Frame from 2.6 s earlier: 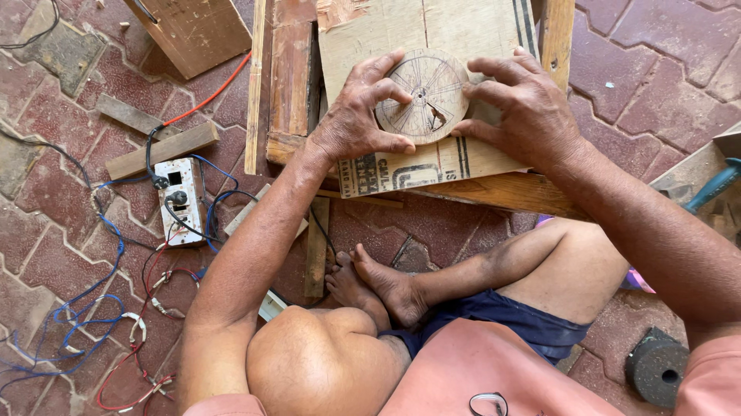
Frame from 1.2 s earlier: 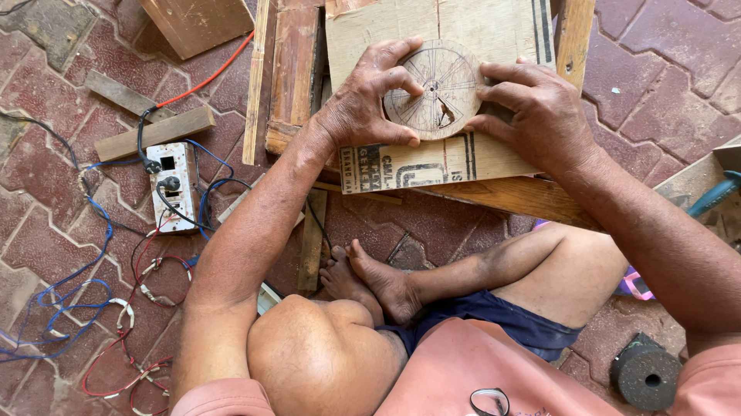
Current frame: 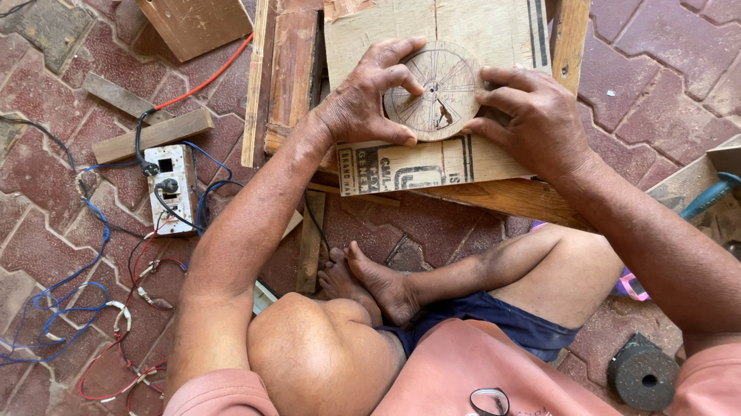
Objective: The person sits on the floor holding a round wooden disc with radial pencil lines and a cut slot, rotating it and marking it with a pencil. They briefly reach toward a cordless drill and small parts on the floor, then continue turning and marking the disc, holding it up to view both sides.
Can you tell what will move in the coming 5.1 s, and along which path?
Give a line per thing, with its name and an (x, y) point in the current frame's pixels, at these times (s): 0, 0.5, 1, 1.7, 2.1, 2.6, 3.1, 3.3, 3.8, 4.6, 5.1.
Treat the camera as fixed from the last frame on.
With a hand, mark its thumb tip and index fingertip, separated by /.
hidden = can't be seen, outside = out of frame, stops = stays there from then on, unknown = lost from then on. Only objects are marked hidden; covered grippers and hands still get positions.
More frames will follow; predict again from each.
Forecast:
small wooden offcut: hidden hidden hidden (443, 124) (444, 122) (444, 120) (447, 125) (445, 125) (447, 124) (407, 159) (407, 159)
left hand: (413, 146)/(415, 96) (412, 145)/(416, 95) (414, 144)/(416, 95) (409, 146)/(411, 100) (410, 143)/(411, 98) (409, 137)/(408, 95) (408, 137)/(404, 93) (407, 137)/(405, 93) (409, 135)/(413, 83) (410, 133)/(412, 79) (416, 143)/(416, 77)
right hand: (470, 129)/(484, 102) (471, 129)/(484, 101) (471, 128)/(484, 102) (465, 129)/(480, 104) (467, 127)/(481, 102) (467, 123)/(482, 94) (467, 122)/(483, 94) (466, 121)/(482, 95) (469, 122)/(475, 96) (474, 175)/(484, 164) (467, 132)/(478, 85)

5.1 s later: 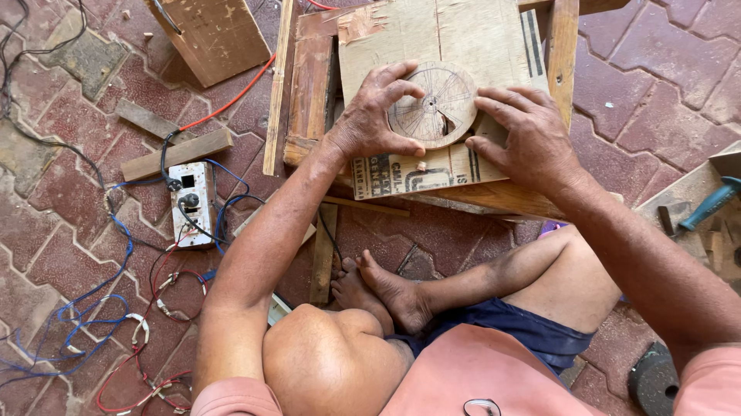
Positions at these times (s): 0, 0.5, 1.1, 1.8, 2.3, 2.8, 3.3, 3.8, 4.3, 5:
round wooden disc with pencil lines: (432, 105) (431, 111) (424, 116) (421, 117) (422, 122) (420, 124) (418, 128) (419, 133) stops
left hand: (423, 157)/(422, 95) (404, 157)/(416, 107) (405, 162)/(410, 101) (403, 166)/(414, 90) (410, 177)/(412, 95) (408, 177)/(409, 99) (412, 187)/(408, 106) (416, 187)/(408, 111) (411, 189)/(404, 113) (413, 180)/(402, 115)
right hand: (472, 144)/(480, 100) (484, 137)/(473, 102) (484, 112)/(479, 81) (446, 197)/(446, 152) (446, 191)/(452, 151) (448, 188)/(454, 151) (443, 188)/(456, 150) (444, 173)/(455, 157) (447, 171)/(450, 162) (437, 180)/(452, 158)

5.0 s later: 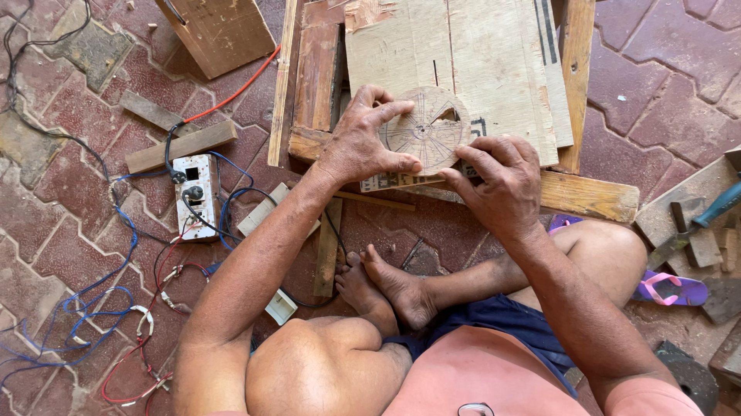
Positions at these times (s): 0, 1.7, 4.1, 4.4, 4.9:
round wooden disc with pencil lines: (425, 131) (433, 142) hidden (450, 111) (445, 117)
left hand: (419, 173)/(409, 107) (421, 200)/(417, 117) unknown
right hand: (444, 173)/(460, 151) (450, 190)/(470, 163) unknown

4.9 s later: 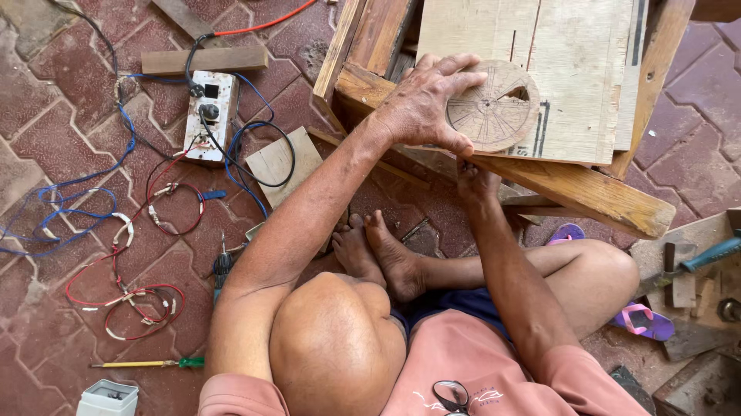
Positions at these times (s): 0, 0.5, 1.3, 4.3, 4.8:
round wooden disc with pencil lines: (491, 105) (513, 103) (515, 105) hidden (467, 83)
left hand: (461, 160)/(478, 78) (485, 147)/(505, 74) (465, 121)/(481, 70) (333, 252)/(332, 237) (338, 268)/(332, 258)
right hand: (489, 128)/(485, 125) (456, 189)/(461, 175) (510, 158)/(509, 147) unknown

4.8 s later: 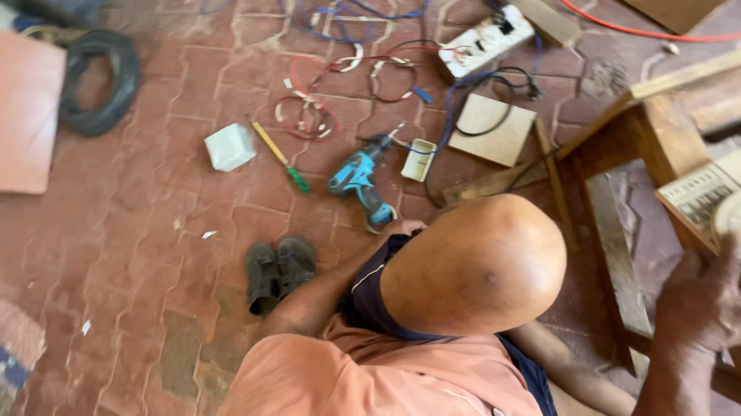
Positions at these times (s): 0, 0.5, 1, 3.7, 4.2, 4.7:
round wooden disc with pencil lines: (732, 220) outside outside outside outside outside
left hand: (428, 240)/(431, 230) (461, 245)/(464, 237) (496, 117)/(497, 116) unknown
right hand: (690, 271)/(720, 258) (700, 307)/(736, 293) (695, 346)/(728, 330) (697, 380)/(711, 361) (700, 380)/(716, 360) (675, 330)/(695, 317)

